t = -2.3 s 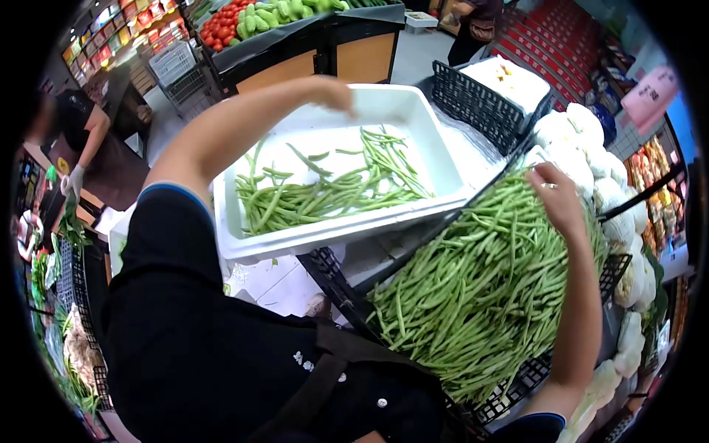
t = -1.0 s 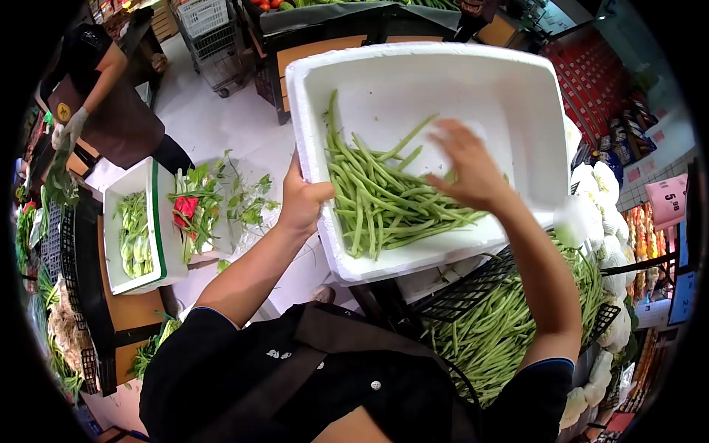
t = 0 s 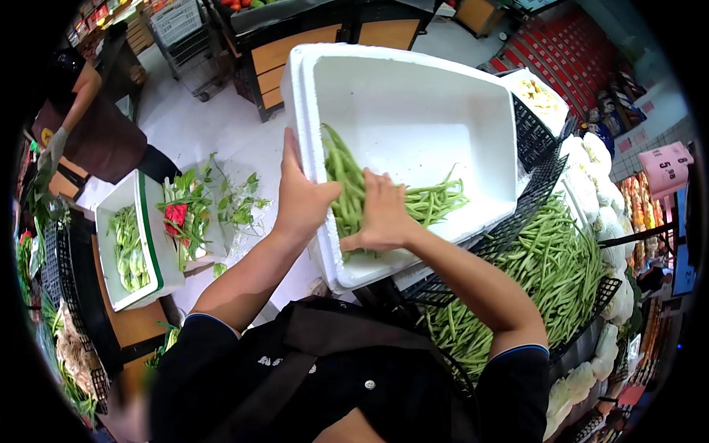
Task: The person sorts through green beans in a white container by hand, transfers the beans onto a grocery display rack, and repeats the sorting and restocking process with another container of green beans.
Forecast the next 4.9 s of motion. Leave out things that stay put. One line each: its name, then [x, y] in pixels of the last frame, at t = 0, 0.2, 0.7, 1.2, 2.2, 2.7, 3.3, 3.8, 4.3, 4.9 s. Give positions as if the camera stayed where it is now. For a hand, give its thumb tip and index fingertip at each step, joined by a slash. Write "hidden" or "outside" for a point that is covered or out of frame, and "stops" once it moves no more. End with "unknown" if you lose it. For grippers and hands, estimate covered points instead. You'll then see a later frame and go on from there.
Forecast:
shallow white foam box: [399, 155] [394, 160] [404, 153] [396, 160] [414, 170] [400, 165] [399, 161] [404, 159] [407, 162] [409, 177]
bunch of green beans: [349, 183] [347, 189] [355, 165] [517, 147] hidden hidden hidden hidden hidden hidden
bunch of green beans: hidden hidden hidden hidden hidden [421, 209] [473, 152] [356, 162] [426, 145] [585, 151]
left hand: [335, 182]/[294, 132] [330, 182]/[291, 134] [319, 179]/[307, 129] [329, 168]/[321, 140] [334, 184]/[328, 147] [332, 196]/[306, 143] [333, 185]/[305, 136] [339, 189]/[305, 140] [342, 183]/[312, 133] [420, 161]/[434, 142]
right hand: [346, 235]/[374, 165] [352, 227]/[368, 169] [369, 204]/[387, 156] [514, 122]/[502, 123] [599, 220]/[612, 216] [453, 216]/[443, 200] [480, 178]/[476, 172] [349, 216]/[379, 159] [414, 171]/[419, 145] [576, 159]/[572, 141]

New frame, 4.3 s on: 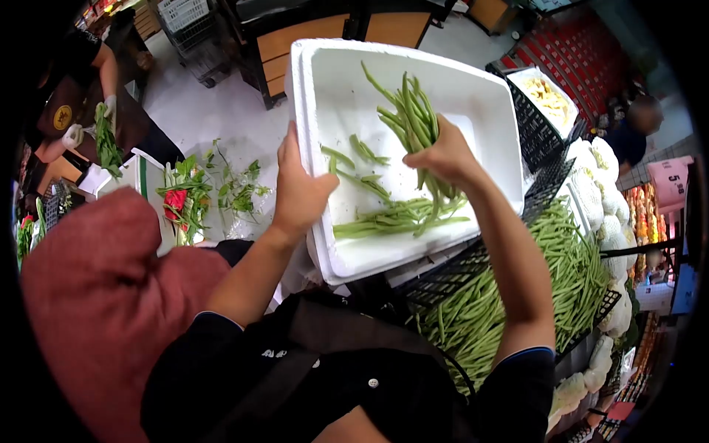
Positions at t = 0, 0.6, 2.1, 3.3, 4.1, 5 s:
bunch of green beans: [421, 138] [593, 154] hidden hidden hidden hidden
bunch of green beans: [382, 221] [382, 221] [399, 222] [404, 218] [426, 125] [586, 230]
left hand: [329, 175]/[301, 121] [415, 154]/[431, 135] [450, 216]/[444, 215] [385, 224]/[396, 205] [412, 139]/[436, 127] [596, 252]/[583, 220]
right hand: [407, 165]/[415, 137] [582, 162]/[580, 142] [593, 238]/[594, 235] [471, 194]/[470, 193] [482, 145]/[467, 150] [582, 247]/[588, 232]

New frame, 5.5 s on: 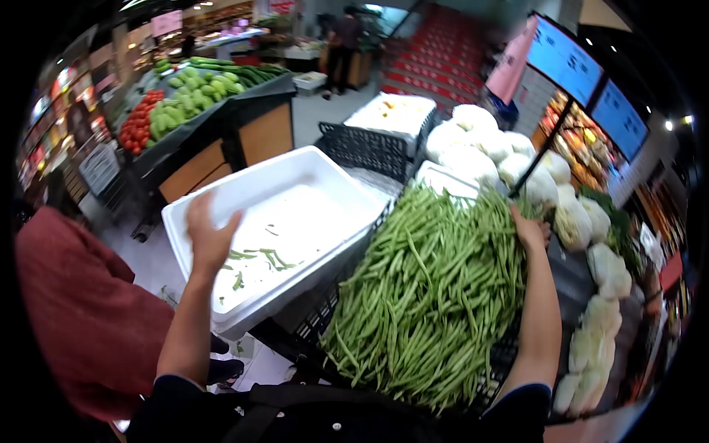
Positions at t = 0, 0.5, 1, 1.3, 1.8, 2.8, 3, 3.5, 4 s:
shallow white foam box: [277, 233] [257, 204] [318, 209] [473, 387] outside [463, 395] [461, 402] [483, 425] outside
left hand: [236, 222]/[212, 200] [186, 253]/[184, 234] [197, 244]/[219, 220] [400, 408]/[421, 383] outside/[438, 442] [440, 367]/[432, 374] [445, 365]/[441, 372] [469, 430]/[473, 426] outside
right hand: [514, 206]/[542, 217] [531, 287]/[534, 283] unknown

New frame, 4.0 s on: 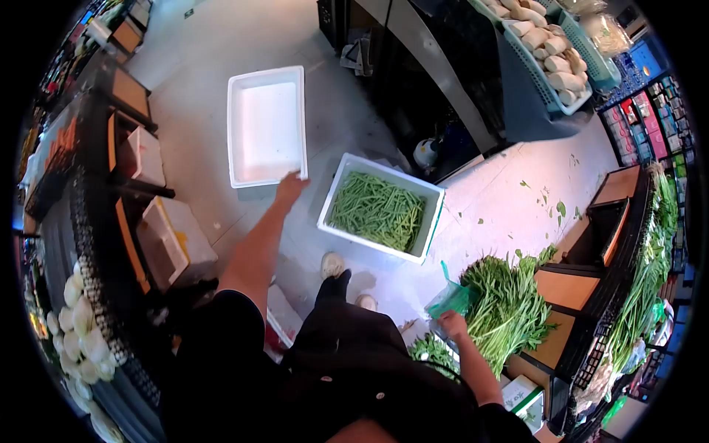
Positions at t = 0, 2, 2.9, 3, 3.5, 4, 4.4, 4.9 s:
deep white foam box with green tape: [380, 208] hidden hidden hidden outside outside outside outside
left hand: [308, 184]/[297, 173] outside unknown

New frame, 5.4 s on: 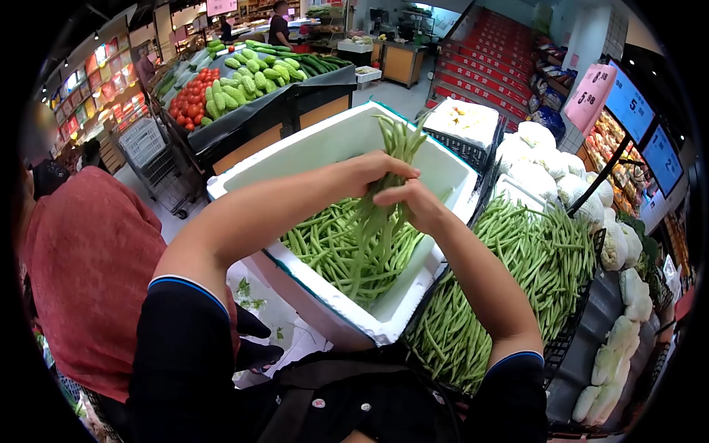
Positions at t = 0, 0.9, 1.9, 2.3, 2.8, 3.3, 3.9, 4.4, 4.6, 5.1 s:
bunch of green beans: [388, 183] [536, 242] hidden hidden hidden hidden hidden hidden hidden hidden
bunch of green beans: hidden hidden hidden hidden [359, 196] [392, 151] [437, 147] [561, 198] [553, 225] hidden
bunch of green beans: hidden hidden hidden hidden hidden hidden [310, 224] [331, 175] [338, 129] [533, 195]
left hand: [417, 169]/[419, 177] [556, 217]/[539, 213] [284, 202]/[276, 204] [298, 193]/[290, 196] [297, 189]/[291, 189] [315, 183]/[307, 163] [329, 230]/[314, 208] [334, 185]/[333, 166] [353, 134]/[354, 110] [556, 182]/[552, 179]
right hand: [379, 188]/[371, 180] [545, 207]/[546, 211] [353, 185]/[369, 157] [350, 192]/[369, 178] [351, 206]/[365, 189] [388, 166]/[384, 154] [427, 150]/[419, 144] [554, 182]/[551, 181] [547, 211]/[553, 211] [571, 195]/[567, 201]

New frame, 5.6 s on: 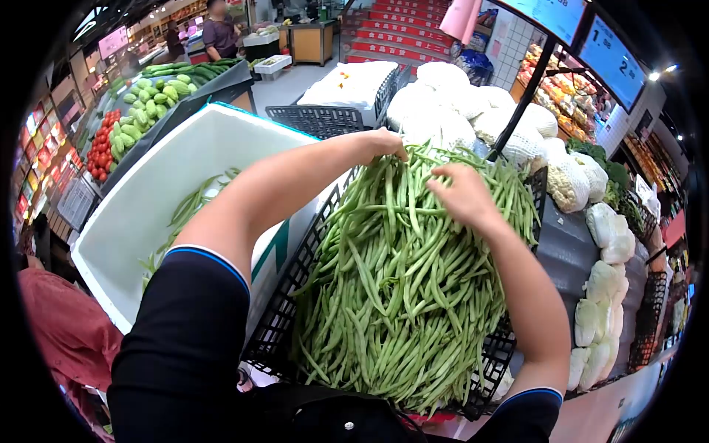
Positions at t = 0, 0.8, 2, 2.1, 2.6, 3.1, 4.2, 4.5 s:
deep white foam box with green tape: [194, 233] [194, 233] [208, 248] stops
bunch of green beans: hidden hidden [193, 233] [176, 213] [172, 192] [264, 68] [463, 168] hidden
left hand: [407, 159]/[405, 159] [252, 167]/[257, 160] [201, 234]/[202, 223] [184, 214]/[189, 196] [182, 226]/[164, 156] [164, 221]/[174, 182] [242, 166]/[232, 187] [259, 223]/[240, 205]
right hand: [434, 175]/[437, 169] [330, 269]/[362, 275] [236, 221]/[250, 226] [236, 215]/[252, 218] [158, 142]/[166, 144] [258, 6]/[262, 12] [478, 141]/[480, 147] [385, 156]/[387, 158]

